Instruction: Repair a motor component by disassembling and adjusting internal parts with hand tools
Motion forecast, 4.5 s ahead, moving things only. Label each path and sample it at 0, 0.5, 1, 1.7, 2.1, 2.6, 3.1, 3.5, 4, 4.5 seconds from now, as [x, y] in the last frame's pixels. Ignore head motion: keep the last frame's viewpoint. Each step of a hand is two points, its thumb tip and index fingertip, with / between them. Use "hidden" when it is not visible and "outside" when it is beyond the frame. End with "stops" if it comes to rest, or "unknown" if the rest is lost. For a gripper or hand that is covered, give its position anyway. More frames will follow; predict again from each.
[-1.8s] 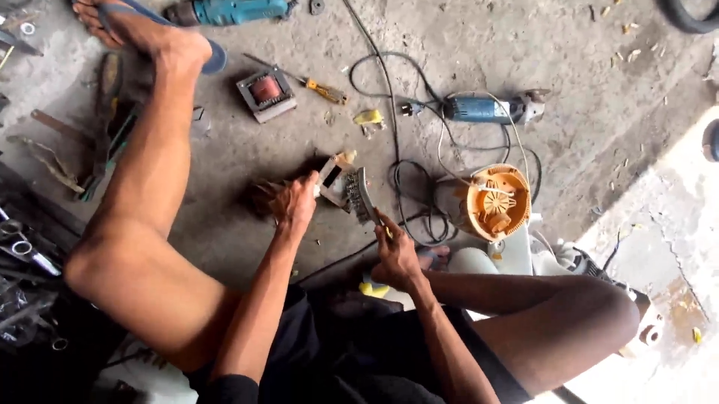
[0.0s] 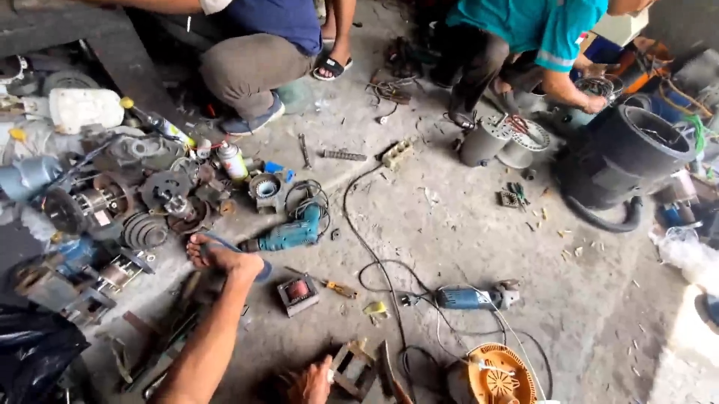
wire brush with yellow handle: [392, 376] [358, 345] [353, 339] [358, 334] [377, 325] [354, 308] [363, 321] [338, 307] [339, 319] [350, 340]
left hand: [214, 238]/[192, 240] [236, 252]/[181, 242] [200, 229]/[187, 230] [244, 237]/[194, 223] [328, 361]/[325, 340] [330, 365]/[325, 349] [324, 314]/[326, 332] [316, 319]/[312, 339] [318, 322]/[318, 341] [318, 344]/[319, 337]
right hand: [333, 362]/[315, 361] [337, 378]/[338, 356] [369, 379]/[360, 346] [368, 369]/[363, 339] [388, 368]/[382, 333] [359, 341]/[354, 317] [365, 351]/[369, 345] [348, 336]/[343, 313] [347, 355]/[343, 328] [358, 377]/[354, 347]

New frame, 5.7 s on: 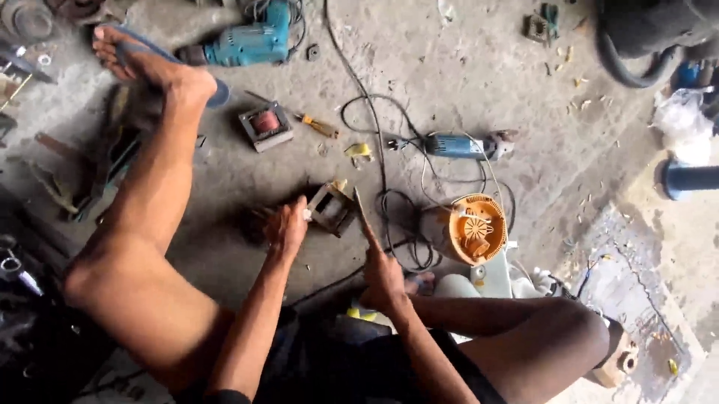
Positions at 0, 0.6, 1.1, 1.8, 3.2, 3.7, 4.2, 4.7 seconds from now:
wire brush with yellow handle: [364, 219] [335, 174] [347, 217] [352, 227] [349, 222] [348, 232] [335, 171] [339, 192]
left hand: [302, 215]/[303, 208] [305, 204]/[304, 201] [307, 214]/[306, 199] [307, 216]/[307, 205] [308, 210]/[305, 200] [308, 191]/[304, 199] [304, 196]/[302, 204] [304, 204]/[303, 204]
right hand: [368, 257]/[366, 227] [346, 216]/[340, 185] [361, 254]/[357, 227] [359, 264]/[356, 236] [354, 254]/[352, 224] [357, 260]/[352, 230] [341, 207]/[339, 177] [348, 231]/[344, 200]

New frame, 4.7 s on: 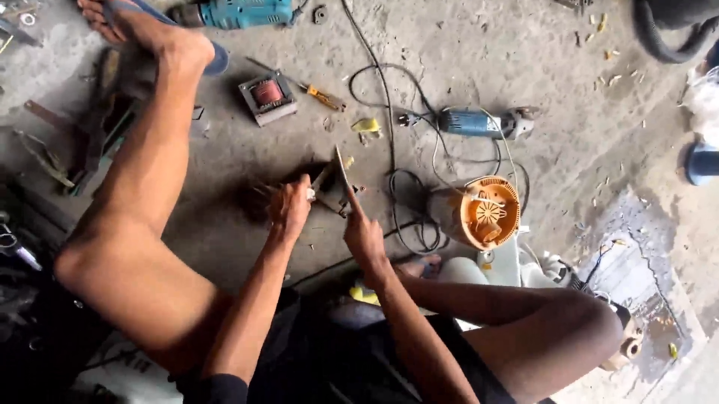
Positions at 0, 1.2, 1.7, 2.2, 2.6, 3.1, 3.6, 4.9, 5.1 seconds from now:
wire brush with yellow handle: [346, 182] [357, 214] [351, 178] [339, 158] [356, 215] [348, 203] [338, 166] [339, 150] [369, 189]
left hand: [309, 192]/[307, 191] [306, 200]/[307, 187] [310, 181]/[308, 177] [307, 176]/[307, 188] [304, 196]/[306, 185] [310, 196]/[308, 192] [310, 190]/[305, 187] [309, 174]/[307, 187] [310, 196]/[306, 191]
right hand: [354, 222]/[351, 190] [364, 255]/[362, 225] [355, 224]/[351, 196] [343, 200]/[342, 169] [359, 251]/[358, 221] [356, 242]/[354, 211] [345, 204]/[344, 173] [341, 191]/[343, 162] [365, 223]/[367, 189]

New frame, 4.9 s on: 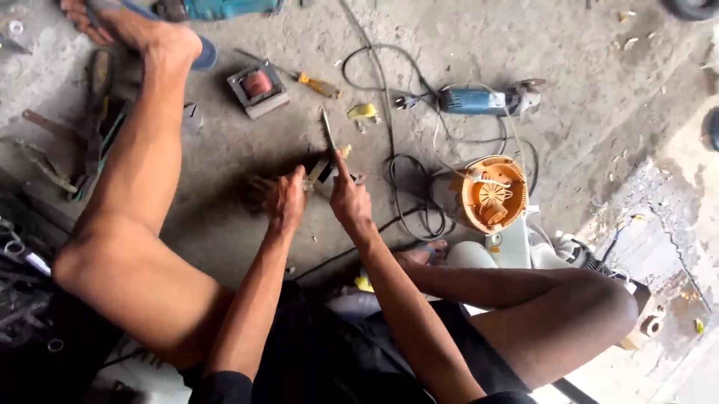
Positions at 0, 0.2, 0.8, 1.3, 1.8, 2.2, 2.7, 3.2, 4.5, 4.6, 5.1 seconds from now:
wire brush with yellow handle: [333, 141] [365, 180] [330, 138] [365, 193] [345, 181] [332, 136] [354, 205] [342, 172] [342, 155] [360, 190] [327, 143]
left hand: [304, 168]/[305, 181] [308, 190]/[304, 185] [305, 187]/[302, 181] [307, 191]/[305, 184] [300, 190]/[301, 184] [303, 170]/[303, 179] [306, 191]/[303, 182] [307, 186]/[302, 183] [304, 197]/[301, 187] [304, 196]/[301, 187] [298, 187]/[300, 180]
right hand: [338, 183]/[337, 154] [363, 214]/[363, 180] [340, 184]/[339, 149] [367, 230]/[367, 199] [351, 220]/[348, 189] [336, 181]/[336, 150] [364, 244]/[361, 212] [347, 210]/[344, 178] [349, 200]/[344, 168] [361, 226]/[359, 193] [340, 186]/[334, 154]

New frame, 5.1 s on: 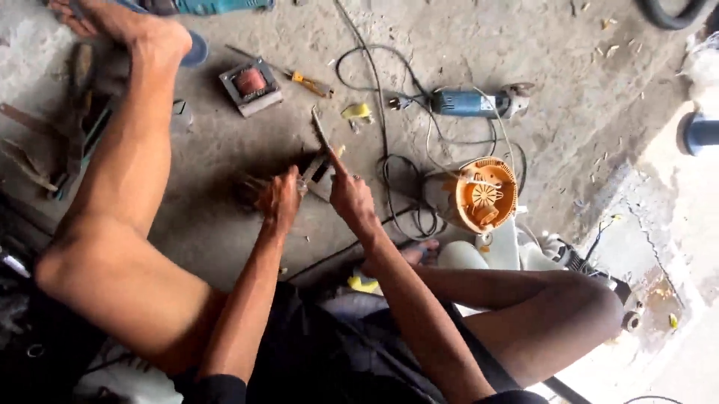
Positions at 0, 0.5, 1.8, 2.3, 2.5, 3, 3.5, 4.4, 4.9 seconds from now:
wire brush with yellow handle: [325, 141] [338, 175] [347, 210] [324, 171] [349, 206] [322, 170] [322, 131] [321, 178] [328, 163]
left hand: [293, 186]/[295, 178] [299, 184]/[299, 177] [298, 190]/[296, 181] [295, 176]/[294, 187] [299, 188]/[295, 180] [299, 178]/[296, 181] [296, 186]/[295, 177] [292, 184]/[295, 196] [298, 191]/[297, 185]
right hand: [337, 185]/[332, 153] [344, 213]/[341, 183] [353, 245]/[349, 214] [336, 209]/[332, 180] [355, 241]/[352, 212] [337, 206]/[330, 175] [332, 171]/[327, 143] [335, 220]/[326, 188] [338, 210]/[336, 178]

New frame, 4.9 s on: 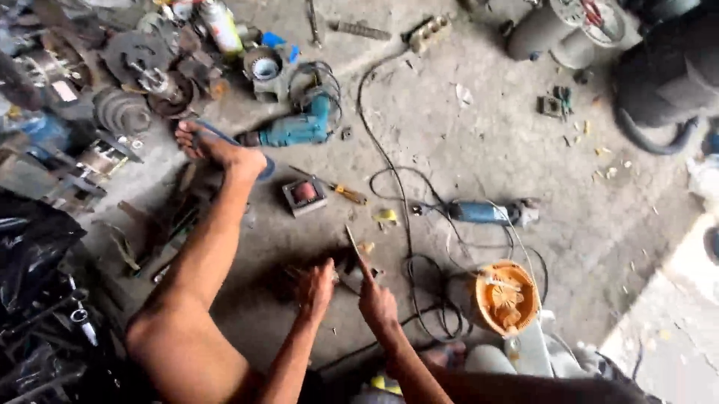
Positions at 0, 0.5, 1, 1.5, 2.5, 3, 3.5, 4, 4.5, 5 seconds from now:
wire brush with yellow handle: [358, 254] [370, 293] [358, 276] [357, 265] [361, 268] [361, 277] [341, 240] [351, 240] [368, 277] [373, 270]
left hand: [332, 278]/[331, 273] [329, 278]/[325, 268] [329, 275]/[326, 268] [327, 274]/[326, 264] [327, 258]/[327, 264] [325, 255]/[324, 265] [326, 257]/[324, 268] [331, 255]/[325, 271] [329, 275]/[324, 267] [329, 263]/[323, 267]
right hand: [366, 295]/[365, 266] [379, 332]/[378, 301] [369, 311]/[364, 281] [366, 294]/[362, 268] [369, 307]/[366, 278] [373, 308]/[367, 281] [355, 273]/[349, 247] [360, 276]/[358, 250] [385, 308]/[375, 282] [389, 304]/[380, 285]

